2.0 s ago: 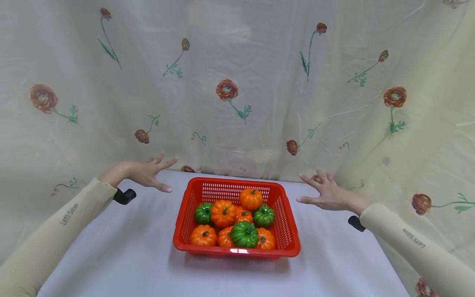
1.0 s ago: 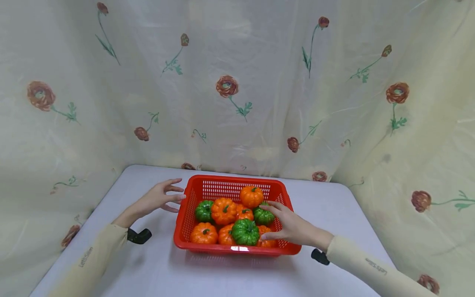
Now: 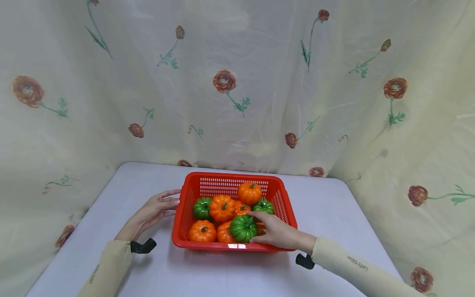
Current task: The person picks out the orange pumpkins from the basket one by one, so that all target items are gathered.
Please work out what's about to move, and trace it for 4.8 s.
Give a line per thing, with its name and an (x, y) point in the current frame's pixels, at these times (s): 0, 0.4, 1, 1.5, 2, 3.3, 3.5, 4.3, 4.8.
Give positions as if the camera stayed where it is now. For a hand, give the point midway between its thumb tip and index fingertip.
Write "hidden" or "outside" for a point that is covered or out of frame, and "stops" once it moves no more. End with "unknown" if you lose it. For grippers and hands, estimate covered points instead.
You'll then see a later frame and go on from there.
right hand: (252, 221) (252, 220) (254, 219) (254, 219) (254, 220) (267, 190) (266, 189) (257, 190) (257, 188)

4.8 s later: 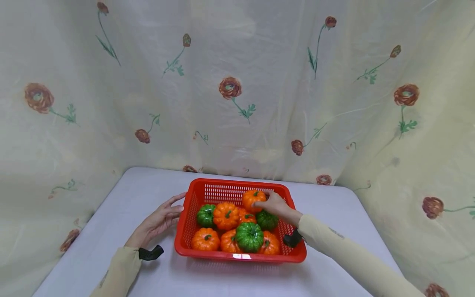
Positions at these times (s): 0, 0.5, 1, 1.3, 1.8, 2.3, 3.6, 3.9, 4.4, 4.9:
orange pumpkin: (254, 201) (257, 201) (261, 207) (265, 210) (281, 209) (302, 196) (317, 212) stops
right hand: (262, 195) (265, 195) (267, 199) (272, 202) (286, 200) (307, 190) (320, 205) (321, 206) (324, 201) (323, 192)

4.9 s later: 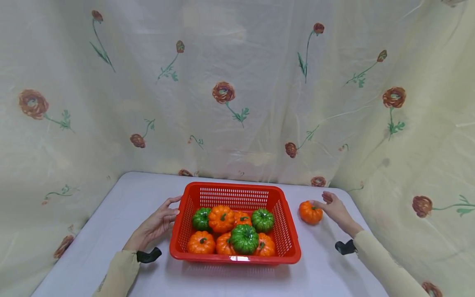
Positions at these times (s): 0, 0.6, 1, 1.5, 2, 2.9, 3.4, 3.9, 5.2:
right hand: (317, 193) (303, 191) (288, 199) (262, 198) (241, 204) (241, 205) (265, 224) (269, 234) (265, 235)

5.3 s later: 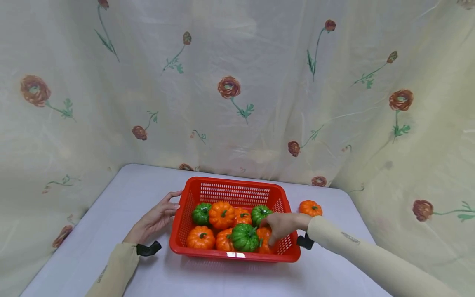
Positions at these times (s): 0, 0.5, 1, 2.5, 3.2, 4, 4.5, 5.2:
orange pumpkin: (266, 239) (271, 236) (278, 230) (318, 215) (323, 233) stops
green pumpkin: (244, 238) (246, 239) (251, 239) (265, 242) stops
right hand: (267, 231) (274, 226) (280, 220) (322, 207) (325, 221) (324, 224) (329, 208) (295, 201)

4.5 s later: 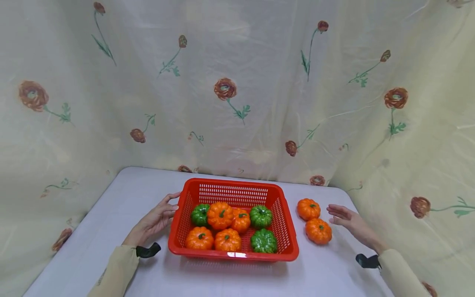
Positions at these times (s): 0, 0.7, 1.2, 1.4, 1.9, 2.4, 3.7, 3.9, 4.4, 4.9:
orange pumpkin: (220, 215) (220, 215) (220, 215) (220, 215) (220, 215) (220, 215) (221, 214) (221, 215) (221, 211) (244, 204)
right hand: (327, 207) (292, 200) (256, 207) (247, 206) (239, 204) (233, 206) (229, 207) (229, 207) (231, 203) (253, 197)

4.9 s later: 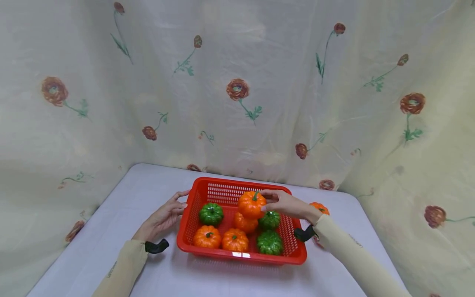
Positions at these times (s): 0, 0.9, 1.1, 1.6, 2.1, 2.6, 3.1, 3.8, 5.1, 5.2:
orange pumpkin: (252, 205) (319, 203) (331, 203) (349, 211) (350, 219) (344, 223) stops
right hand: (262, 198) (326, 198) (336, 200) (355, 206) (354, 213) (349, 217) (347, 218) (356, 204) (271, 201) (266, 203)

